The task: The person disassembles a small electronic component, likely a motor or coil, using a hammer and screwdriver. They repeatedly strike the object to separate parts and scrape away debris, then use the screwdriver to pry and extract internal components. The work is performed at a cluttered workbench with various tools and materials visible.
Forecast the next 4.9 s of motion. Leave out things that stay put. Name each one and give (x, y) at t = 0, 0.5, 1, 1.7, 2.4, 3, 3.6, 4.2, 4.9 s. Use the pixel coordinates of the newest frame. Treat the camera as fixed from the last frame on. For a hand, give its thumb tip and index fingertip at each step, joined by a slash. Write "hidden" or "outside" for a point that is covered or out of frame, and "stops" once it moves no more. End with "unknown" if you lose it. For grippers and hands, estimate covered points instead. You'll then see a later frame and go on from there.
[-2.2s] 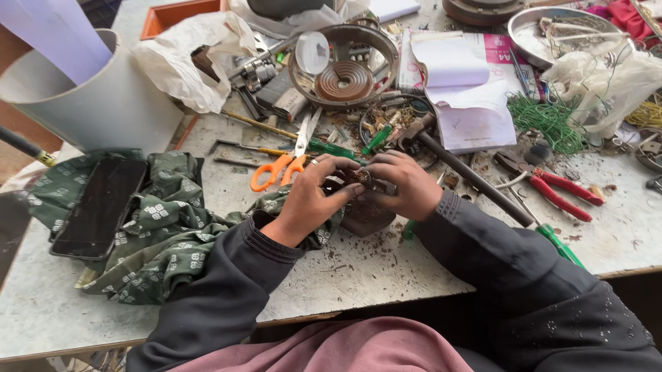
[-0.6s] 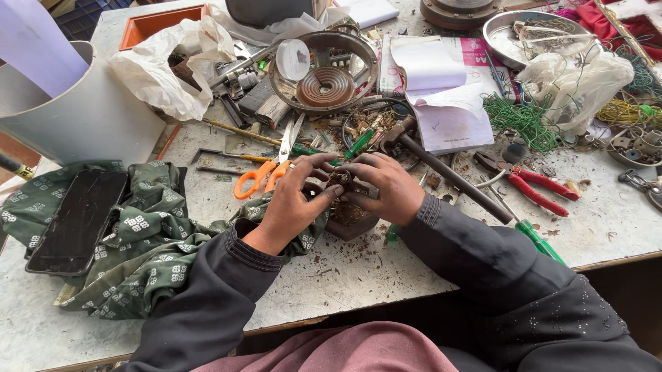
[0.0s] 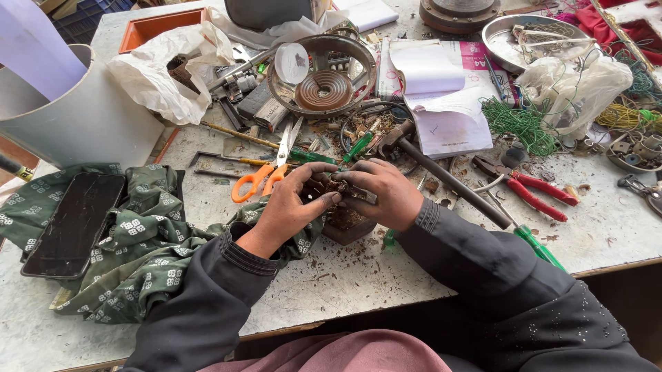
left hand: (339, 198)/(336, 170) (338, 196)/(336, 171) (339, 197)/(335, 169) (338, 197)/(334, 170) (339, 196)/(338, 170) (335, 194)/(334, 170) (334, 192)/(329, 176) (338, 193)/(332, 180) (338, 202)/(329, 185)

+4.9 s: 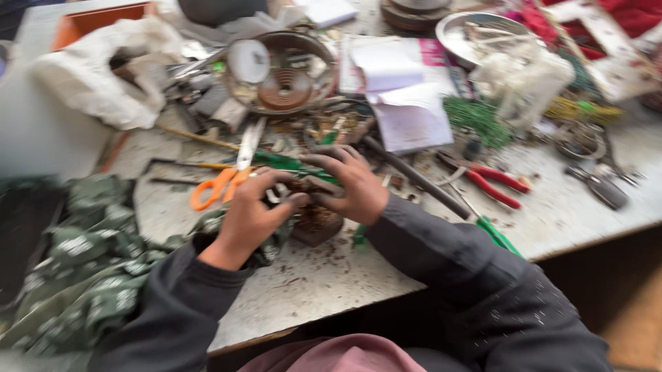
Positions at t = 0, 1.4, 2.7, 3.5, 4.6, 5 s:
left hand: (305, 200)/(295, 183) (307, 207)/(304, 189) (236, 183)/(241, 149) (306, 214)/(299, 189) (294, 195)/(287, 174) (283, 193)/(294, 172)
right hand: (316, 200)/(306, 162) (321, 206)/(321, 189) (318, 195)/(317, 173) (318, 203)/(308, 178) stops

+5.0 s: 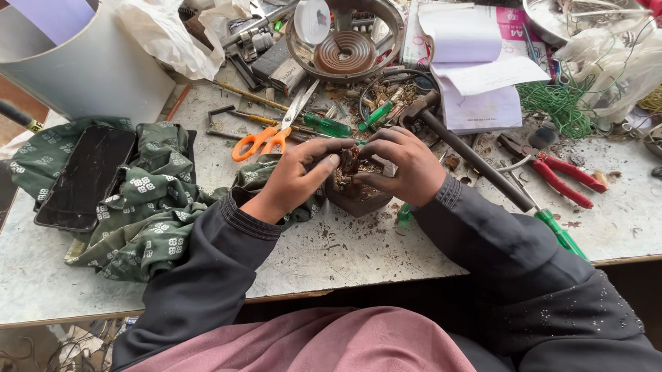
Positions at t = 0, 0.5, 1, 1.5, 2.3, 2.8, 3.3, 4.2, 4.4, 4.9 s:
small rusty motor part with copper windings: (350, 160) (346, 155) (347, 154) (348, 153) (346, 160) (334, 160) (341, 160) (349, 152) stops
left hand: (337, 161)/(351, 142) (343, 169)/(346, 127) (342, 170)/(343, 142) (339, 165)/(344, 145) (346, 177)/(352, 142) (334, 156)/(334, 137) (328, 162)/(334, 140) (340, 161)/(341, 137) (342, 161)/(346, 140) (347, 164)/(344, 147)
right hand: (360, 181)/(363, 155) (361, 176)/(348, 140) (360, 176)/(351, 133) (367, 169)/(361, 145) (362, 173)/(354, 142) (354, 189)/(347, 165) (353, 188)/(360, 174) (365, 161)/(381, 103) (357, 171)/(353, 135) (362, 169)/(358, 147)

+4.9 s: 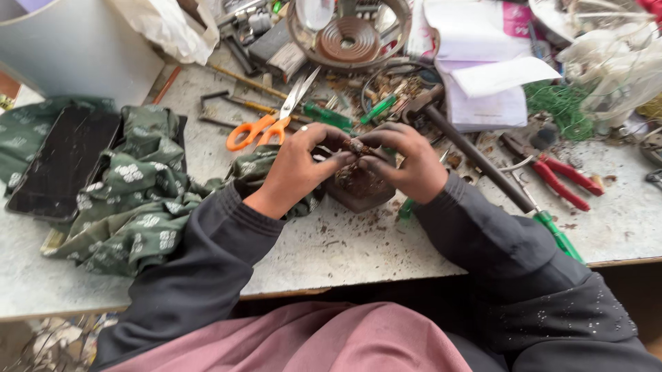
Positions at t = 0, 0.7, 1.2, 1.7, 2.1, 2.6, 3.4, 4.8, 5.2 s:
left hand: (351, 160)/(348, 142) (347, 159)/(349, 137) (349, 159)/(347, 140) (352, 161)/(357, 142) (350, 153)/(350, 137) (348, 153)/(348, 135) (358, 165)/(355, 130) (357, 163)/(357, 140) (348, 157)/(354, 141)
right hand: (365, 166)/(362, 143) (368, 155)/(366, 146) (362, 176)/(364, 155) (363, 164)/(363, 146) (364, 160)/(361, 148) (362, 167)/(358, 128) (368, 162)/(402, 88) (359, 168)/(367, 144) (360, 160)/(365, 153)

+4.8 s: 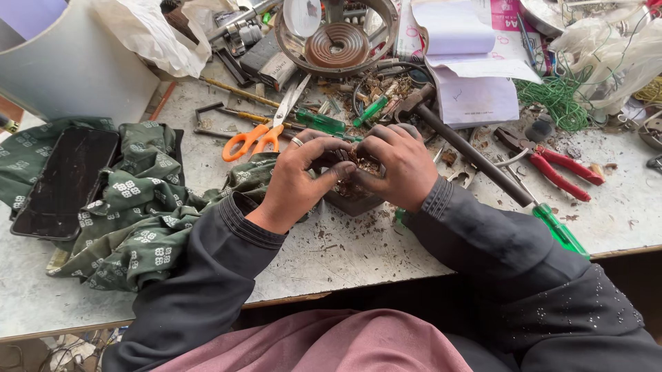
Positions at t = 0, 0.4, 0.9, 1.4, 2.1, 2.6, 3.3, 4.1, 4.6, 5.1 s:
small rusty motor part with copper windings: (350, 158) (349, 153) (320, 122) (359, 155) (347, 152) (343, 141) (348, 147) (356, 152) (351, 147) (356, 145)
left hand: (351, 170)/(351, 147) (343, 164)/(348, 148) (313, 130)/(314, 115) (340, 167)/(354, 149) (337, 159)/(344, 138) (333, 151)/(331, 117) (343, 160)/(342, 133) (355, 169)/(358, 138) (375, 167)/(348, 136) (367, 161)/(353, 133)
right hand: (356, 173)/(362, 149) (357, 165)/(361, 158) (367, 173)/(374, 167) (361, 171)/(359, 131) (362, 169)/(351, 155) (365, 163)/(369, 121) (359, 169)/(358, 138) (372, 151)/(366, 150) (370, 150)/(375, 144) (366, 157)/(371, 144)

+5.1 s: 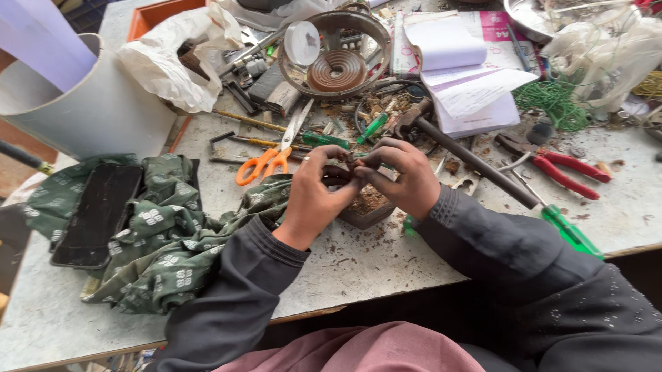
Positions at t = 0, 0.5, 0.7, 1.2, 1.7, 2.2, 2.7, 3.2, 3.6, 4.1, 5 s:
small rusty motor part with copper windings: (350, 165) (343, 165) (342, 169) (343, 169) (343, 167) (353, 175) (325, 158) (306, 150) (300, 148) (329, 158) (321, 154)
left hand: (361, 179)/(345, 154) (350, 180)/(332, 153) (351, 184)/(335, 156) (347, 187)/(342, 157) (346, 187)/(338, 160) (345, 191)/(333, 179) (326, 166)/(325, 162) (299, 156)/(302, 151) (289, 153)/(289, 148) (322, 168)/(317, 155) (317, 166)/(310, 142)
right hand: (360, 175)/(364, 162) (352, 197)/(350, 150) (348, 205)/(347, 157) (355, 184)/(354, 169) (366, 198)/(359, 152) (364, 198)/(363, 162) (362, 199)/(362, 138) (346, 218)/(329, 188) (348, 207)/(341, 187) (346, 206)/(345, 168) (355, 196)/(349, 156)

